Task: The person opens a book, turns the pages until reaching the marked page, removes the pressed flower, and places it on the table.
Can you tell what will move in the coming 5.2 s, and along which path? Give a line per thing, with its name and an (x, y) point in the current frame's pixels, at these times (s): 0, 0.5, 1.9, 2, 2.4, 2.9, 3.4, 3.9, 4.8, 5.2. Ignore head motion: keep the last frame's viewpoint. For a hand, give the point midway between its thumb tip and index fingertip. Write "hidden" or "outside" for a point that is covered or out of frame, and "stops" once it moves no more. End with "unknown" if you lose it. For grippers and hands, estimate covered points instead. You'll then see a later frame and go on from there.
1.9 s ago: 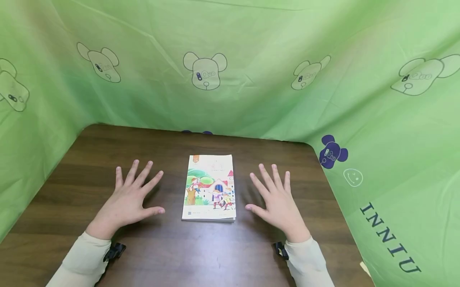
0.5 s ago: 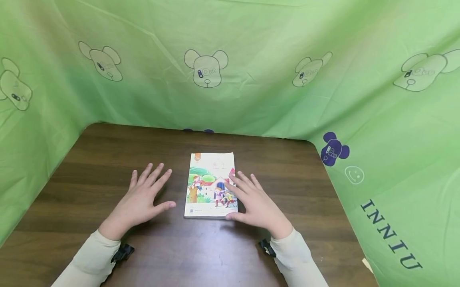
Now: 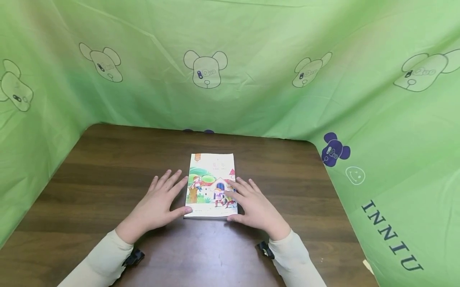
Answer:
illustrated paperback book: (211, 186) (212, 186) (211, 186) (211, 186) (206, 184) (195, 183) stops
left hand: (202, 193) (222, 203) (216, 190) (215, 188) (203, 188) (187, 194) (190, 203) (191, 204) (210, 203) (217, 208)
right hand: (238, 205) (238, 202) (241, 196) (239, 198) (237, 203) (236, 204) (237, 205) (236, 208) (241, 208) (240, 202)

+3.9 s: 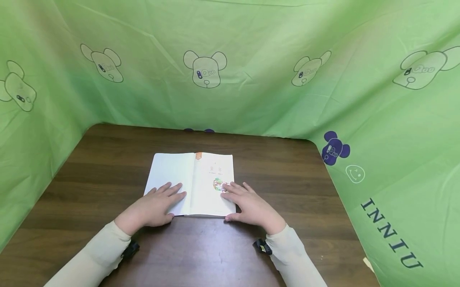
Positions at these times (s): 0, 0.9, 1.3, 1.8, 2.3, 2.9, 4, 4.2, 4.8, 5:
left hand: (192, 204) (211, 203) (217, 207) (215, 202) (208, 184) (205, 186) (196, 197) (198, 199) (203, 200) (207, 203)
right hand: (236, 207) (241, 207) (241, 200) (244, 189) (240, 201) (237, 208) unknown

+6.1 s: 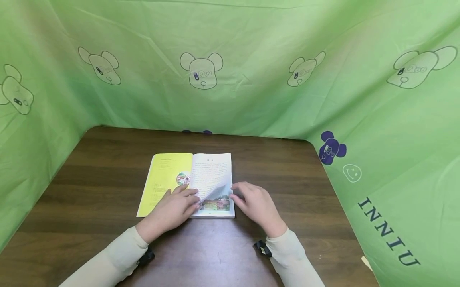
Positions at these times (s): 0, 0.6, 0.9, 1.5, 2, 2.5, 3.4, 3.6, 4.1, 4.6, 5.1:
left hand: (211, 204) (204, 186) (205, 189) (201, 194) (197, 195) (197, 201) (197, 202) (199, 202) (205, 207) (207, 208) (200, 193)
right hand: (243, 193) (239, 200) (236, 206) unknown

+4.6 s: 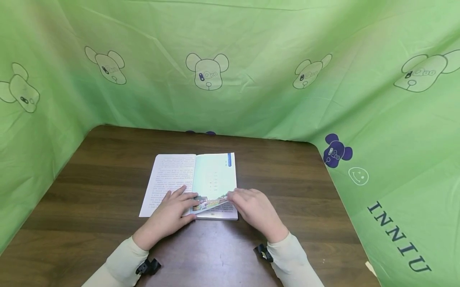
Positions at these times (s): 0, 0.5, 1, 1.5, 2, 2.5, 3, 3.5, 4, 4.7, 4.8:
left hand: (210, 210) (204, 194) (198, 191) (199, 196) (198, 202) (201, 203) (202, 203) (206, 207) (209, 210) (205, 194) (203, 193)
right hand: (241, 199) (245, 196) (241, 199) (238, 205) (237, 210) (238, 211) (242, 213) (243, 205) (242, 201) (247, 193) (245, 196)

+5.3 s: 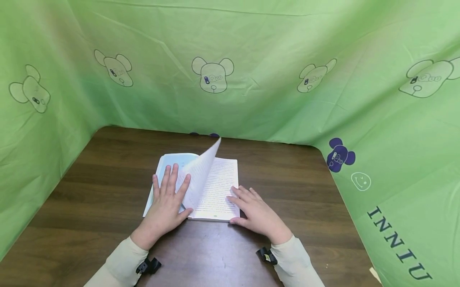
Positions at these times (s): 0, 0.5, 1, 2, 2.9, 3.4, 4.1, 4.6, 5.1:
left hand: (202, 194) (204, 197) (203, 203) (208, 208) (211, 211) (208, 197) (202, 192) (204, 201) (206, 204)
right hand: (241, 209) (240, 211) (241, 211) (244, 209) (243, 203) (243, 195) (241, 203) (240, 207) (240, 211)

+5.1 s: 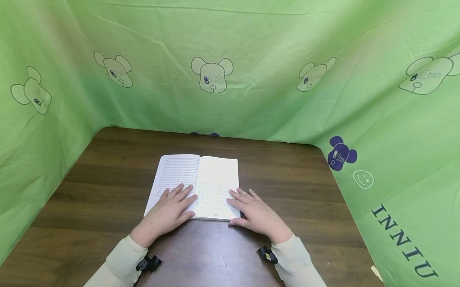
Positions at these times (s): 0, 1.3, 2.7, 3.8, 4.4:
left hand: (207, 204) (210, 207) (206, 192) (197, 195) (199, 199)
right hand: (241, 211) (244, 211) (248, 190) (238, 212) (239, 213)

